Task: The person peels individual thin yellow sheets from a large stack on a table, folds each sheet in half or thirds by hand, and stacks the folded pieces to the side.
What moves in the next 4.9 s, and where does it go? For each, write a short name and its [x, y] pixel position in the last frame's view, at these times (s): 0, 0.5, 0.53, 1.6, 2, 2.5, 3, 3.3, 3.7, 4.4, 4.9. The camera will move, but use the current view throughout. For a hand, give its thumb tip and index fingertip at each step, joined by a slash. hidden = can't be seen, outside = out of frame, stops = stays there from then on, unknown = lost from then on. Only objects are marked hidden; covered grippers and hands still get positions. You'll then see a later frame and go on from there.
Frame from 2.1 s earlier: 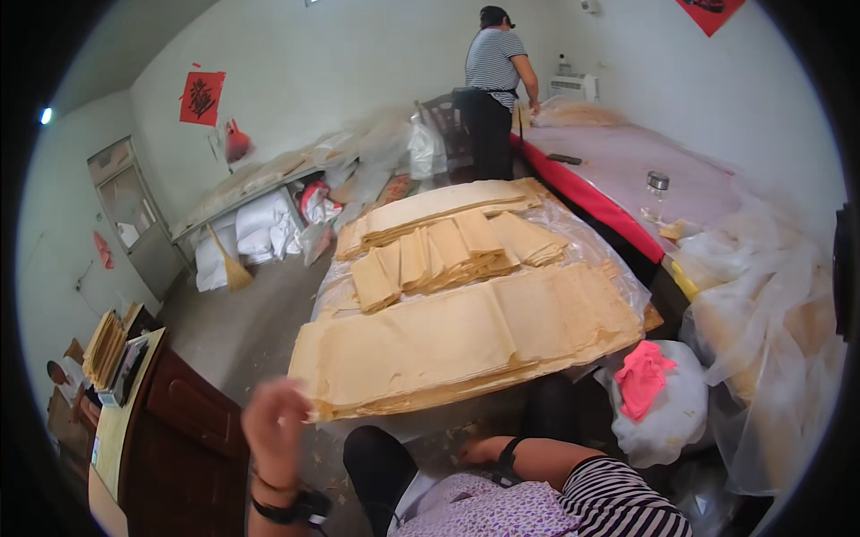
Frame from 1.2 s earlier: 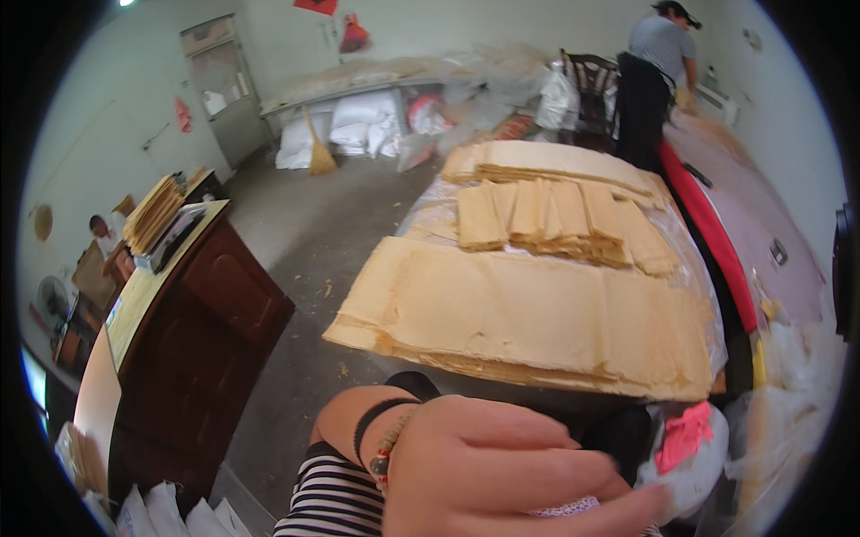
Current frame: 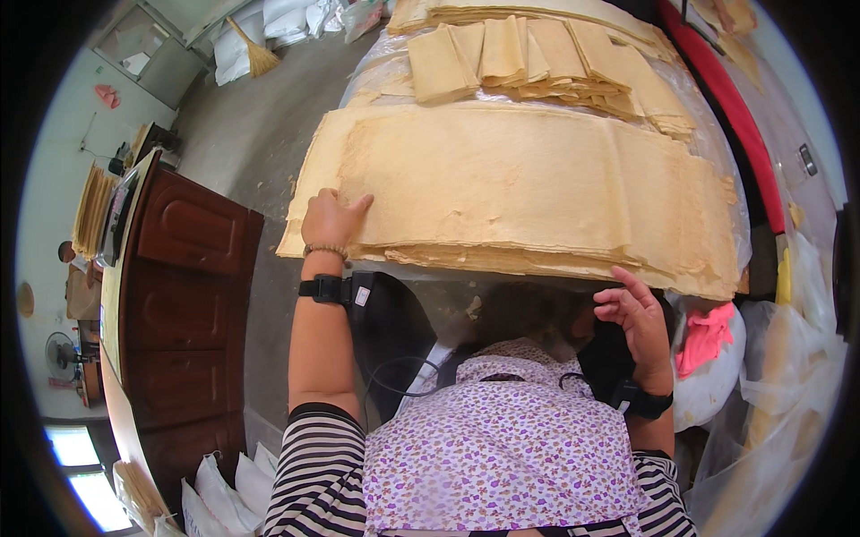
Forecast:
thin yellow sheet: [504, 181] [508, 179] [508, 181] [541, 170] [563, 178] [543, 138] [534, 145] [496, 90] [497, 53] [492, 186] [540, 186]
left hand: [366, 200]/[332, 193] [344, 186]/[339, 187] [347, 189]/[339, 188] [335, 192]/[338, 184] [341, 96]/[350, 86] outside [300, 119]/[301, 116] [313, 68]/[309, 69] [275, 44]/[272, 43] [295, 217]/[301, 203] [572, 187]/[605, 186]
right hand: [623, 290]/[612, 269] [599, 292]/[587, 281] [599, 293]/[587, 281] [625, 272]/[605, 247] [633, 231]/[617, 238] [641, 170]/[626, 178] [650, 176]/[633, 186] [649, 77]/[629, 74] [687, 42]/[666, 32] [650, 245]/[638, 233] [629, 262]/[616, 254]

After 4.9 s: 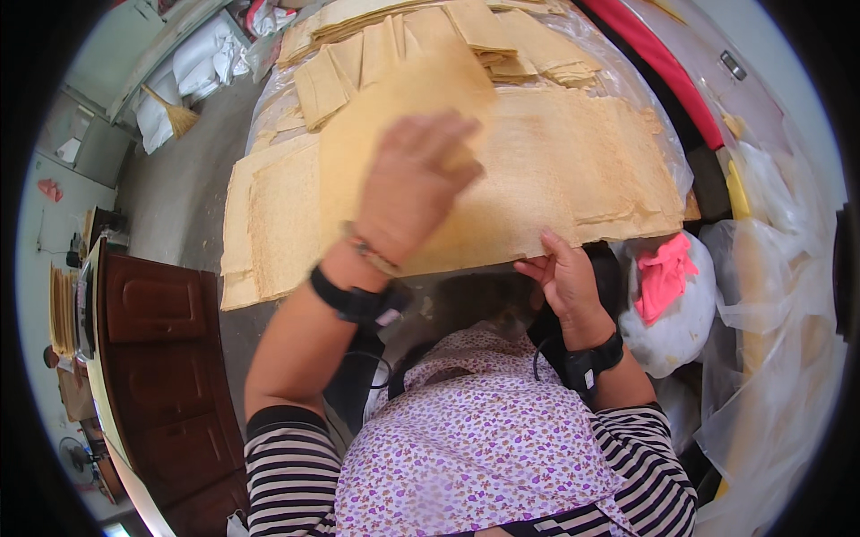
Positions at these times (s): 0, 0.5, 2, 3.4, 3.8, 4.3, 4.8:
thin yellow sheet: [423, 181] [450, 193] [411, 171] [412, 195] [406, 209] [349, 66] [363, 63]
left hand: [450, 173]/[483, 161] [462, 272]/[483, 228] [371, 218]/[356, 217] [412, 240]/[393, 196] [366, 219]/[360, 186] [310, 72]/[312, 83] [252, 285]/[257, 280]
right hand: [548, 227]/[534, 222] [566, 226]/[534, 225] [443, 221]/[431, 188] [459, 144]/[474, 147] [425, 205]/[426, 163] [485, 160]/[489, 126] [422, 256]/[409, 221]

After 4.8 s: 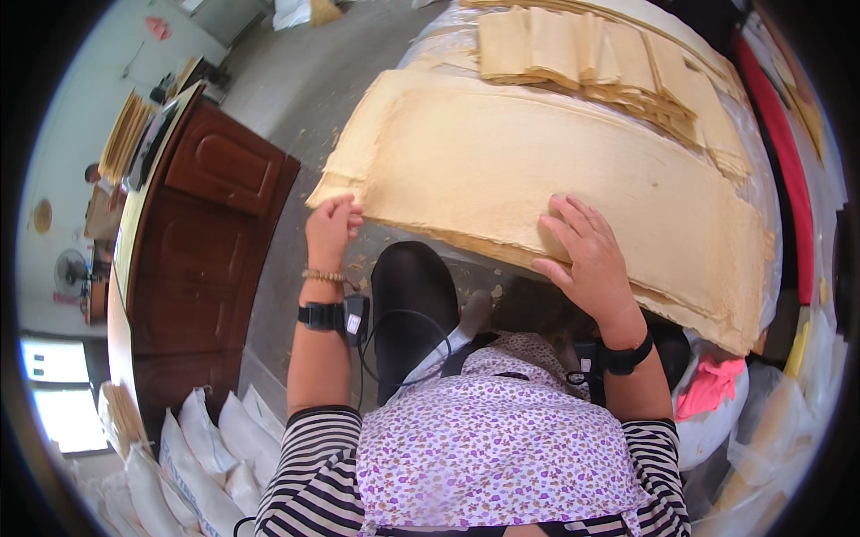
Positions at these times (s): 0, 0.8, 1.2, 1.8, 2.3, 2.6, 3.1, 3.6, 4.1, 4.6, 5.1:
thin yellow sheet: [504, 168] [487, 158] [491, 155] [532, 174] [613, 205] [616, 209] [617, 200] [606, 193] [602, 194] [627, 162] [568, 107]
left hand: [349, 197]/[355, 194] [370, 185]/[374, 199] [362, 189]/[372, 191] [352, 163]/[358, 171] [619, 258]/[632, 246] [651, 292]/[668, 277] [667, 260]/[663, 253] [648, 245]/[646, 242] [659, 249]/[656, 247] [633, 138]/[632, 137] [529, 61]/[529, 49]
right hand: [544, 257]/[550, 219] [521, 237]/[521, 206] [495, 223]/[499, 188] [560, 304]/[555, 281] [674, 330]/[664, 308] [676, 334]/[667, 310] [670, 311]/[673, 294] [670, 260]/[668, 266] [674, 267]/[668, 269] [692, 260]/[694, 263] [604, 194]/[624, 166]

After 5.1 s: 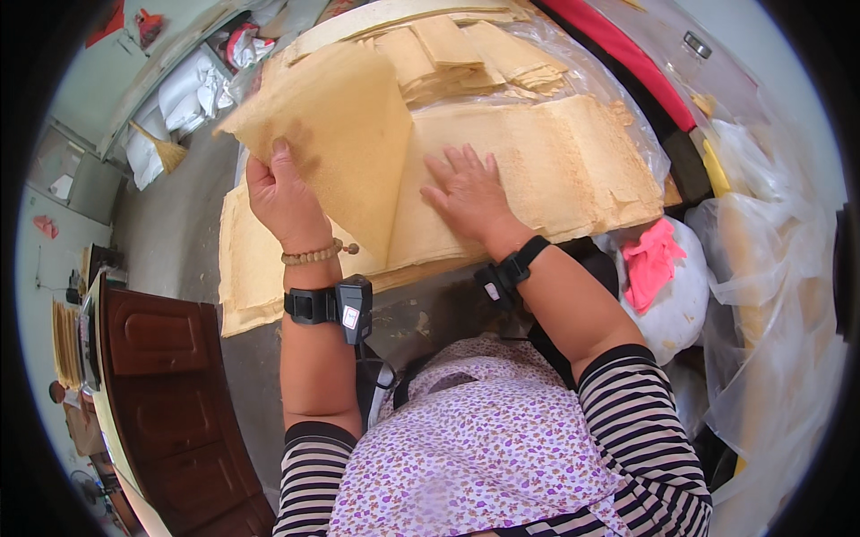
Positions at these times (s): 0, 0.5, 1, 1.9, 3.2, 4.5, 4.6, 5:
thin yellow sheet: [343, 145] [269, 193] [251, 186] [196, 269] [128, 337] [360, 223] [359, 224] [389, 203]
left hand: [283, 139]/[283, 127] [148, 194]/[148, 184] [132, 185]/[129, 176] [93, 347]/[91, 340] unknown
right hand: [427, 187]/[433, 153] [426, 196]/[432, 160] [354, 213]/[354, 181] [359, 220]/[356, 186] [368, 215]/[368, 182] [533, 213]/[520, 206] [532, 215]/[519, 208] [514, 231]/[496, 226]

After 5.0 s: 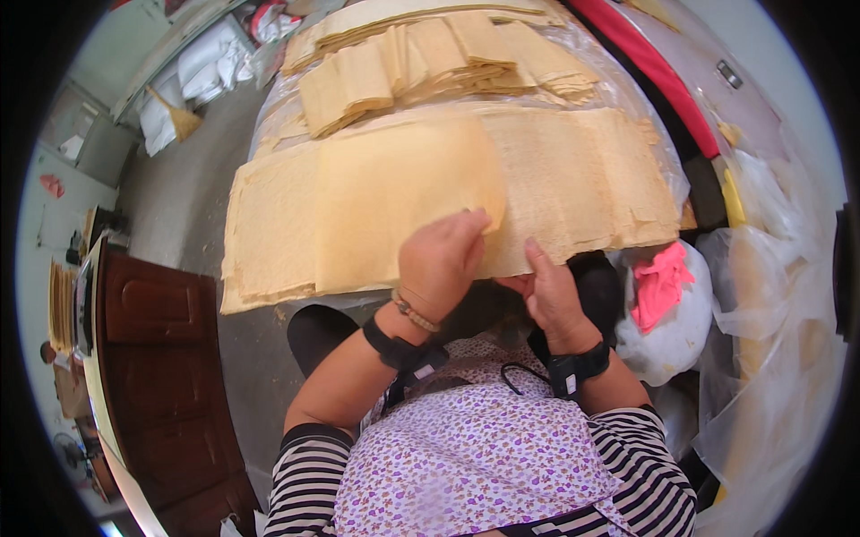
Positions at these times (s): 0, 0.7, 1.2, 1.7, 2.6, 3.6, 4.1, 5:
thin yellow sheet: [410, 195] [409, 206] [355, 229] [346, 210] [327, 203] [384, 212] [388, 204] [408, 58]
left hand: [468, 227]/[477, 208] [420, 273]/[435, 261] [336, 300]/[342, 293] [308, 259]/[312, 257] [347, 252]/[338, 229] [414, 247]/[395, 199] [334, 246]/[341, 219] [514, 234]/[523, 203]
right hand: [533, 237]/[514, 230] [494, 318]/[471, 312] [435, 190]/[423, 208] [426, 176]/[429, 178] [422, 214]/[397, 199] [437, 177]/[452, 164] [456, 196]/[463, 161] [550, 257]/[529, 244]

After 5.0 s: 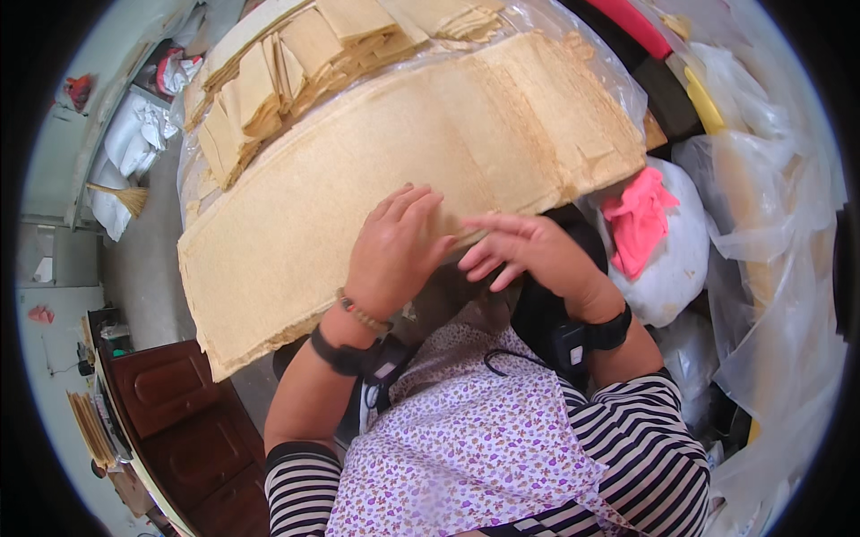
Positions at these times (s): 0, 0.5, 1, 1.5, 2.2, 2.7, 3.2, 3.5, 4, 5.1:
thin yellow sheet: [336, 201] [342, 198] [321, 200] [320, 206] [318, 203] [313, 205] [313, 211] [313, 210] [308, 207] [292, 202]
left hand: [439, 226]/[436, 189] [447, 212]/[450, 199] [409, 179]/[402, 177] [387, 168]/[394, 168] [393, 183]/[400, 175] [395, 185]/[400, 177] [394, 185]/[398, 177] [394, 183]/[398, 176] [393, 169]/[393, 169] [351, 175]/[348, 181]
right hand: [484, 242]/[461, 229] [505, 209]/[477, 207] [444, 202]/[446, 193] [445, 163]/[452, 134] [432, 145]/[435, 140] [436, 149]/[444, 147] [437, 153]/[450, 158] [432, 137]/[435, 155] [428, 175]/[442, 155] [389, 148]/[405, 121]

